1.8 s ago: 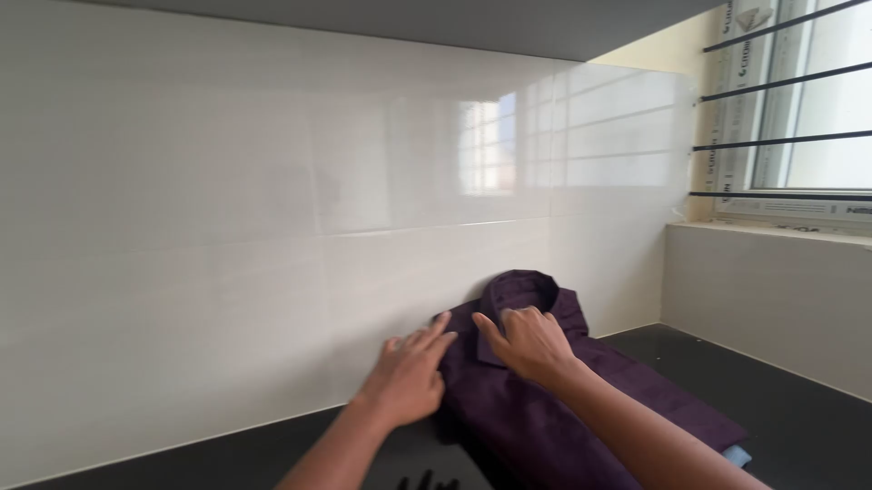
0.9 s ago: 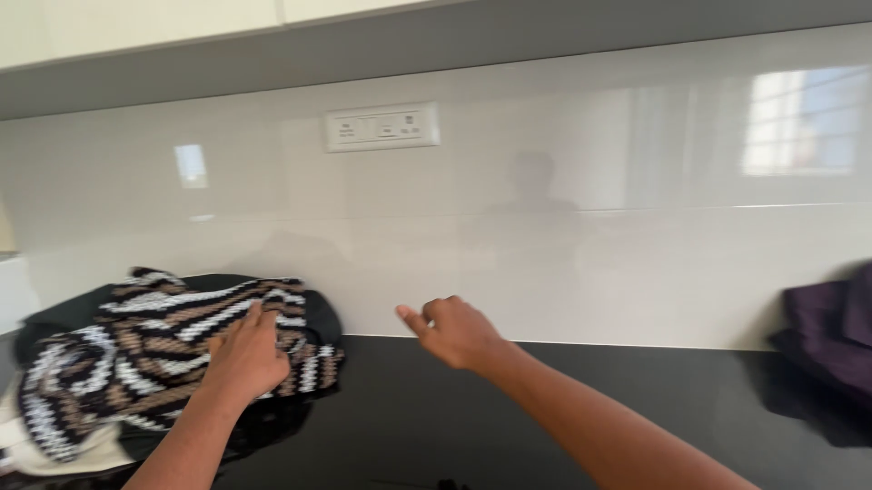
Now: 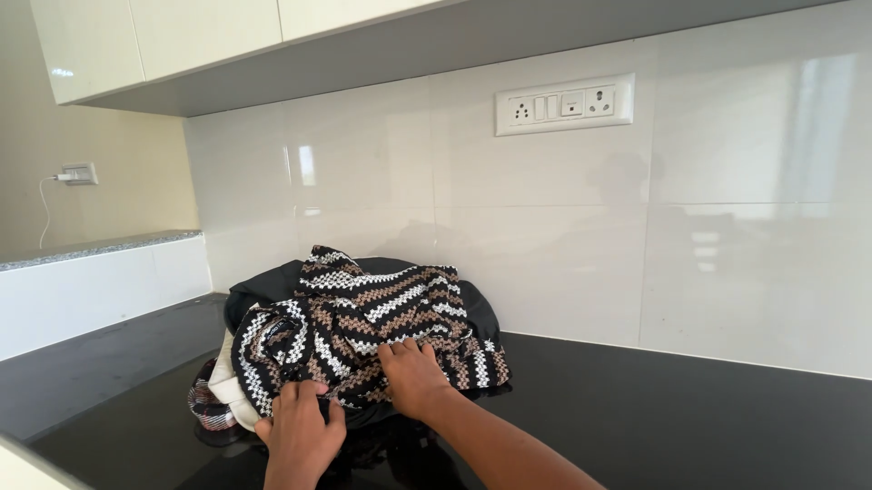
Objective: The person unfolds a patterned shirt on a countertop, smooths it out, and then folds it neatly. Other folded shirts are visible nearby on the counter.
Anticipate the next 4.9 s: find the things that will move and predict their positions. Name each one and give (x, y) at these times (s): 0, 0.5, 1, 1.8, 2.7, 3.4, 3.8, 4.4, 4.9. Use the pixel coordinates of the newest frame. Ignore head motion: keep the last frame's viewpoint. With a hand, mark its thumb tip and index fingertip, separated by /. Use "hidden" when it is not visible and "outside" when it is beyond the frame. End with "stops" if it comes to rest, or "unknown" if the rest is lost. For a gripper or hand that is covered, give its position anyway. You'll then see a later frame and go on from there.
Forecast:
black, white and brown patterned shirt: (365, 333) (375, 343) (814, 447) outside outside outside outside outside outside
left hand: (334, 406)/(321, 391) (385, 367)/(371, 366) (756, 321)/(737, 322) (732, 456)/(711, 441) outside (595, 378)/(600, 362) outside outside outside
right hand: (391, 394)/(386, 354) (441, 358)/(433, 336) (803, 317)/(796, 297) outside outside outside outside outside outside

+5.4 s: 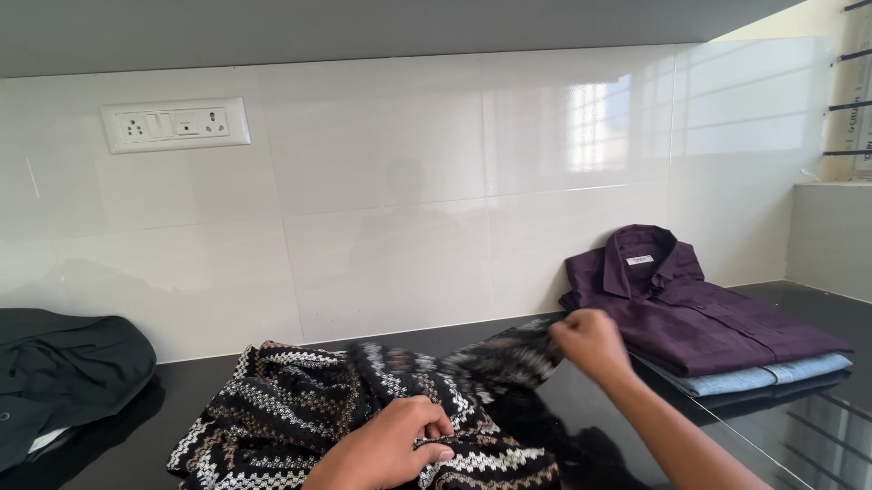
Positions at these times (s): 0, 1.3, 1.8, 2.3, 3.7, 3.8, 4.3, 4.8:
black, white and brown patterned shirt: (375, 408) (409, 414) (392, 426) (385, 425) (418, 400) (424, 399) (432, 405) (457, 379)
left hand: (452, 456)/(442, 443) (397, 391)/(405, 366) (418, 378)/(409, 375) (448, 396)/(428, 380) (315, 339)/(306, 342) (366, 356)/(364, 348) (401, 395)/(405, 360) (318, 369)/(332, 330)
right hand: (551, 334)/(557, 341) (506, 333)/(497, 333) (449, 431)/(441, 345) (456, 371)/(459, 375) (441, 373)/(451, 335) (409, 400)/(412, 336) (458, 385)/(431, 360) (526, 312)/(510, 287)

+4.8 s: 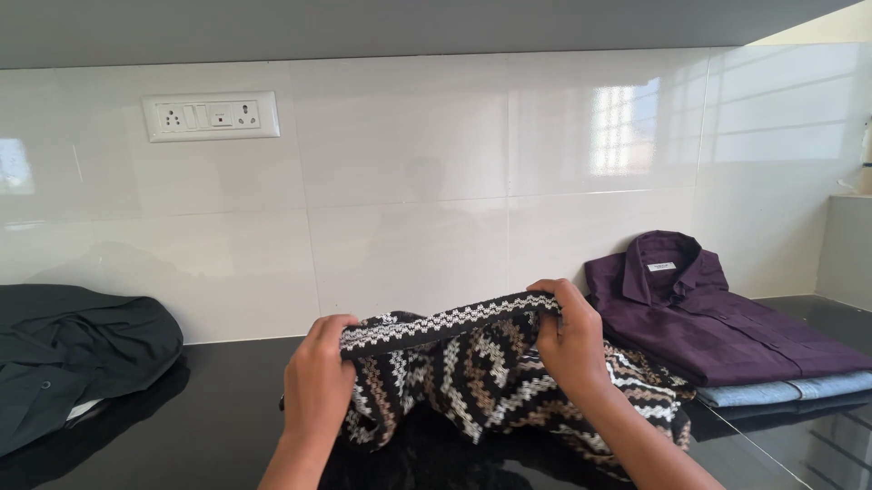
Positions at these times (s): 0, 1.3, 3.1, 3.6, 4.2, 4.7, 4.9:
black, white and brown patterned shirt: (477, 378) (477, 404) (379, 432) (379, 386) (397, 320) (391, 303) (384, 290)
left hand: (337, 362)/(352, 323) (334, 370)/(328, 360) (350, 477)/(351, 463) (298, 338)/(315, 329) (272, 255)/(287, 250) (261, 250)/(271, 246) (237, 200)/(232, 209)
right hand: (549, 314)/(534, 287) (521, 360)/(523, 360) (411, 424)/(391, 414) (470, 312)/(475, 303) (505, 229)/(496, 200) (550, 181)/(529, 169) (561, 171)/(552, 165)

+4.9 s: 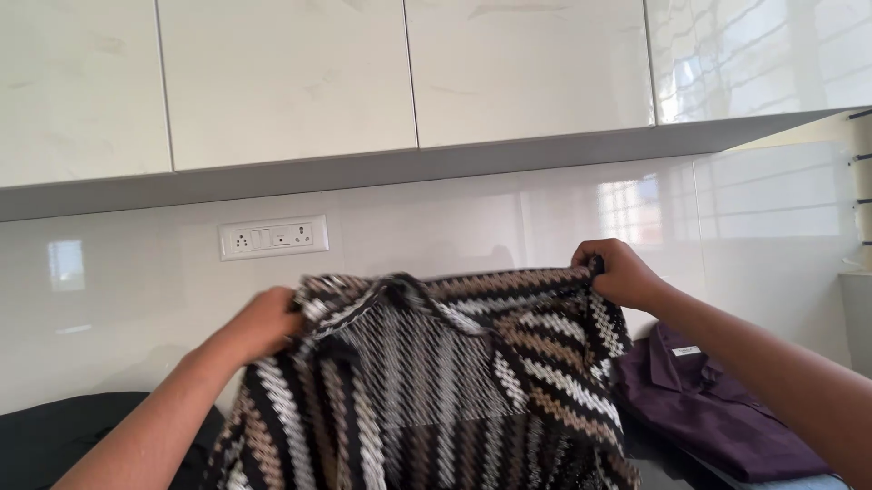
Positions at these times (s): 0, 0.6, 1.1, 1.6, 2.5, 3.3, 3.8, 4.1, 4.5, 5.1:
black, white and brown patterned shirt: (429, 395) (433, 306) (435, 196) (475, 182) (457, 443) (436, 481) (449, 471) stops
left hand: (304, 316)/(298, 323) (310, 223)/(248, 184) (296, 55)/(236, 65) (322, 28)/(275, 29) (341, 390)/(316, 388) (264, 441)/(262, 426) (354, 483)/(353, 465) outside/(346, 472) outside (396, 485)/(383, 478)
right hand: (584, 278)/(575, 273) (580, 185)/(606, 179) (601, 39)/(602, 39) (615, 27)/(633, 26) (534, 362)/(534, 350) (544, 450)/(558, 433) (541, 447)/(555, 435) (545, 454)/(550, 429) (555, 450)/(552, 428) (481, 447)/(485, 435)

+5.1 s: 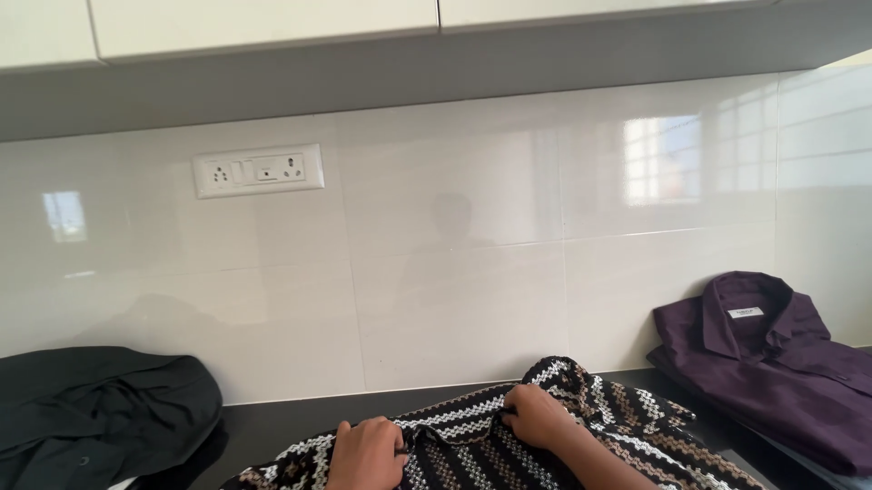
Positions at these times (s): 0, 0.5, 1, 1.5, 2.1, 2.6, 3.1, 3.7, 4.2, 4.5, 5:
black, white and brown patterned shirt: (470, 446) (474, 458) (474, 461) (473, 457) (464, 462) (449, 489) outside outside outside outside outside
left hand: (409, 466)/(394, 458) (391, 405)/(370, 434) (399, 434)/(355, 444) (381, 430)/(357, 439) (417, 400)/(416, 408) (495, 457)/(491, 475) outside outside (602, 489)/outside outside outside
right hand: (504, 422)/(507, 409) (530, 386)/(527, 386) (518, 403)/(527, 392) (545, 408)/(551, 391) (515, 388)/(508, 399) (526, 418)/(519, 413) outside outside outside outside outside

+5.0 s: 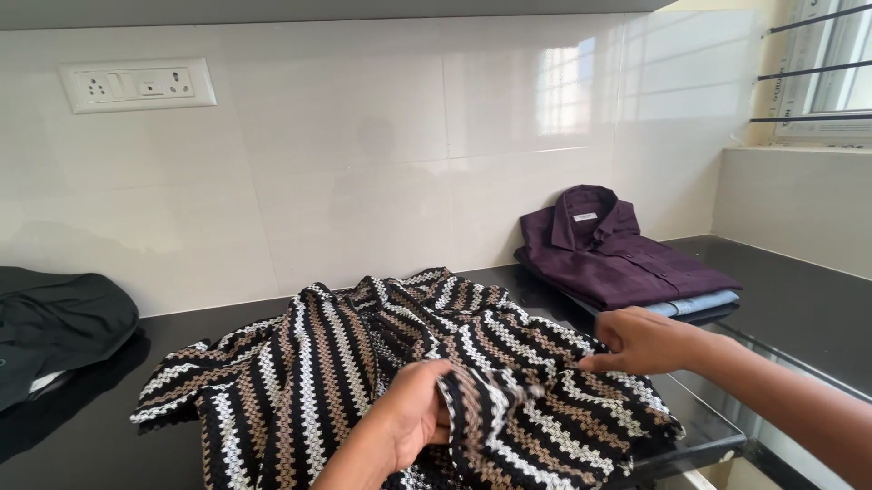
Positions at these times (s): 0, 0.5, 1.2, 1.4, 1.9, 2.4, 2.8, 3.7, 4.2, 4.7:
black, white and brown patterned shirt: (395, 388) (396, 391) (403, 405) (407, 405) (408, 411) (400, 399) (386, 403) (388, 406) (384, 393) (383, 402)
left hand: (452, 367)/(464, 381) (450, 346)/(473, 347) (462, 366)/(475, 368) (484, 396)/(482, 403) (498, 422)/(470, 450) (333, 388)/(325, 394) (278, 433)/(263, 421) (272, 445)/(254, 411) stops
right hand: (584, 371)/(612, 350) (595, 484)/(566, 380) (698, 353)/(685, 345) (711, 385)/(701, 368) (758, 404)/(711, 387) (422, 457)/(436, 465) (390, 441)/(414, 449) (489, 475)/(513, 445) (456, 428)/(467, 418) (452, 461)/(473, 446)

